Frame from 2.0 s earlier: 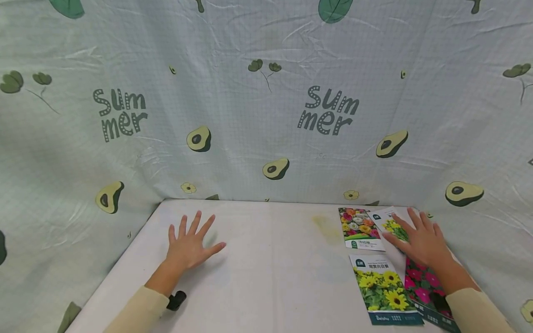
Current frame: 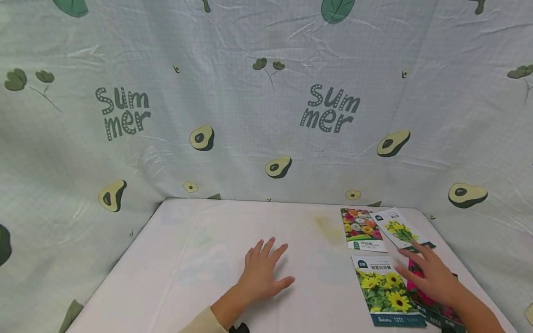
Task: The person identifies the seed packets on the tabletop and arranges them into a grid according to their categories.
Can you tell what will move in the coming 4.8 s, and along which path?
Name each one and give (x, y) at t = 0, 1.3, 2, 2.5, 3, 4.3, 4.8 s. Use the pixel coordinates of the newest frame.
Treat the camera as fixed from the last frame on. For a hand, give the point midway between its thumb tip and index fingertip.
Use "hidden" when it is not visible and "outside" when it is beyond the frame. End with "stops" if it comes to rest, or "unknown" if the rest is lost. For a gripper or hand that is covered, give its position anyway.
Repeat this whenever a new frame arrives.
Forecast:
left hand: (287, 261) (350, 286) (369, 293) (383, 294) (394, 292) (393, 298) (391, 299)
right hand: (392, 259) (407, 278) stops

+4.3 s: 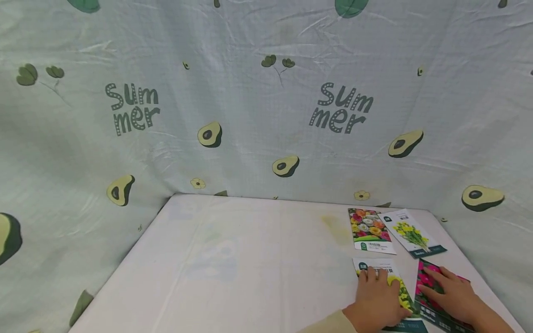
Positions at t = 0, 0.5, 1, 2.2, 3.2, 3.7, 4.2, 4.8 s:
yellow sunflower seed packet: (387, 295) (383, 294) (381, 294) (373, 291) (368, 290) (365, 289) (360, 290) (354, 288)
left hand: (400, 301) (398, 302) (397, 303) (391, 301) (389, 300) (385, 299) (380, 299) (374, 298)

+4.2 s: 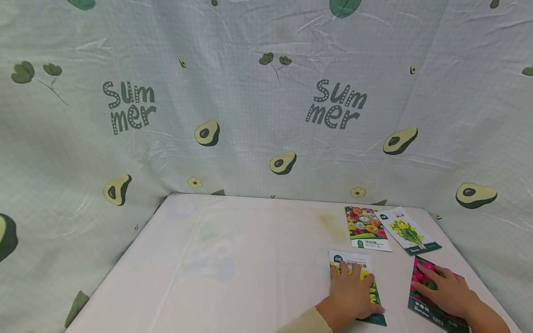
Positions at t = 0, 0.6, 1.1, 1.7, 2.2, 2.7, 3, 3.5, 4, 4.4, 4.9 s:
yellow sunflower seed packet: (356, 287) (350, 285) (344, 284) (335, 283) (328, 284) (315, 283) (308, 284) (300, 284) (291, 284) (285, 284) (279, 283)
left hand: (376, 296) (370, 295) (364, 294) (355, 292) (347, 293) (334, 291) (327, 290) (319, 291) (311, 290) (305, 289) (299, 289)

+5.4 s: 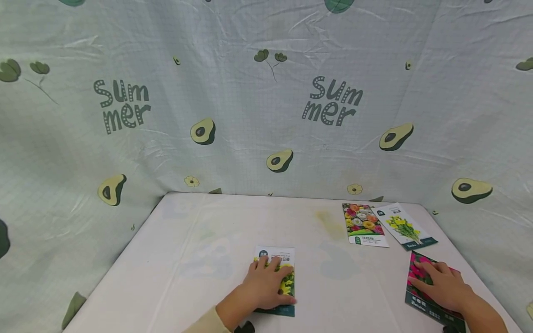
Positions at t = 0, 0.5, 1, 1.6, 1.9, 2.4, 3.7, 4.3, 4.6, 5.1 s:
pink flower seed packet: (435, 289) (435, 289) (435, 289) (434, 288) (433, 288) (430, 288) (424, 288) (416, 288) (412, 288) (404, 286)
left hand: (293, 286) (289, 284) (288, 284) (285, 283) (285, 282) (284, 282) stops
right hand: (411, 278) (410, 278) (410, 277) (409, 278) (408, 278) (406, 278) (398, 277) (389, 276) (385, 276) (377, 276)

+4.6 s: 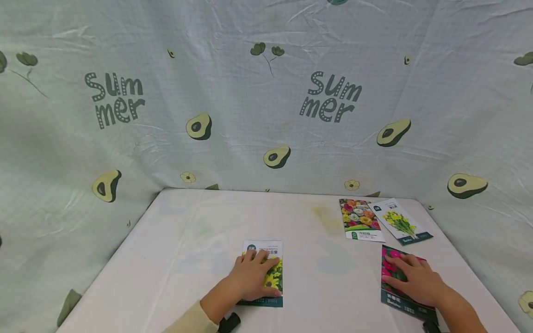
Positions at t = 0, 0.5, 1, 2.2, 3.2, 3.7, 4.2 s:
pink flower seed packet: (407, 282) (400, 281) (390, 281) (374, 281) (361, 279) (355, 279) (347, 278)
right hand: (381, 271) (373, 271) (363, 271) (348, 272) (335, 272) (329, 273) (323, 272)

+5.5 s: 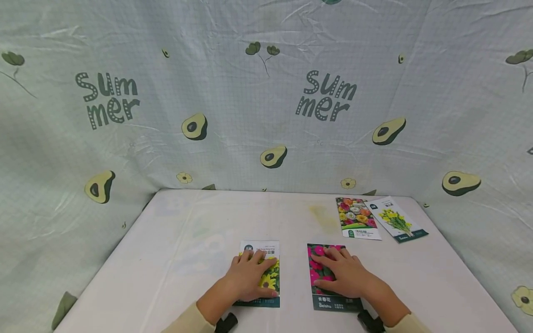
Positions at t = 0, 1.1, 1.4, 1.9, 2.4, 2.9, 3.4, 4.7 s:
pink flower seed packet: (332, 277) (326, 276) (324, 276) (321, 276) (320, 275) stops
right hand: (309, 271) (302, 271) (300, 272) (298, 271) (296, 271) stops

